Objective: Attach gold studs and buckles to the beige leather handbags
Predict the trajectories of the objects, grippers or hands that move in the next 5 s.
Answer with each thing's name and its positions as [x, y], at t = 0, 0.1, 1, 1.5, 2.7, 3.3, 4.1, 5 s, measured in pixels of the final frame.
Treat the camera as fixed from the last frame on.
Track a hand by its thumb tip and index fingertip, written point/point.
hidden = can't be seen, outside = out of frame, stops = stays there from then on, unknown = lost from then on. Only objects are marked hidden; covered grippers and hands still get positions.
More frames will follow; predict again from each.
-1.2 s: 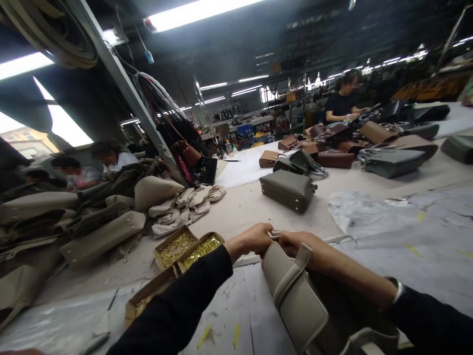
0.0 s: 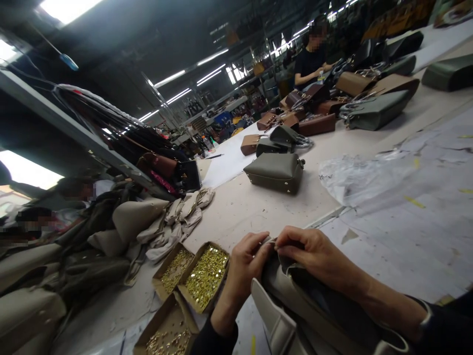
beige leather handbag: [307, 311] [305, 311] [294, 307] [296, 310] [293, 303] stops
left hand: [269, 245]/[271, 237] [270, 243]/[269, 236] [271, 246]/[273, 242] [273, 246]/[275, 245] [277, 248]/[276, 248] [277, 249]/[277, 249] [276, 252]/[277, 247] [277, 258]/[275, 249]
right hand: [279, 249]/[280, 255] [280, 250]/[278, 258] [290, 255]/[275, 260] [295, 259]/[280, 263] [290, 258]/[283, 260] [288, 258]/[283, 263] [285, 253]/[289, 262] [285, 248]/[282, 247]

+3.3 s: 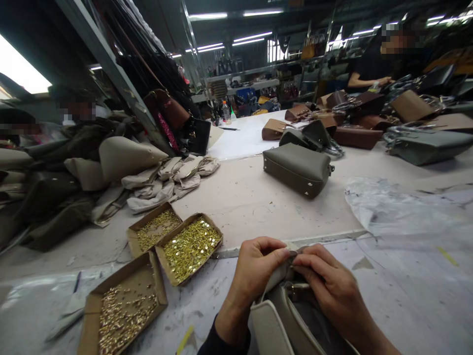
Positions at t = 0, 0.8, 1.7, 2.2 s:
beige leather handbag: [292, 319] [295, 321] [297, 321] [301, 330]
left hand: [293, 252]/[289, 251] [290, 255]/[291, 250] [291, 262]/[289, 251] [279, 264]/[285, 245]
right hand: [300, 266]/[292, 269] [298, 259]/[299, 270] [304, 255]/[301, 253] [301, 253]/[298, 261]

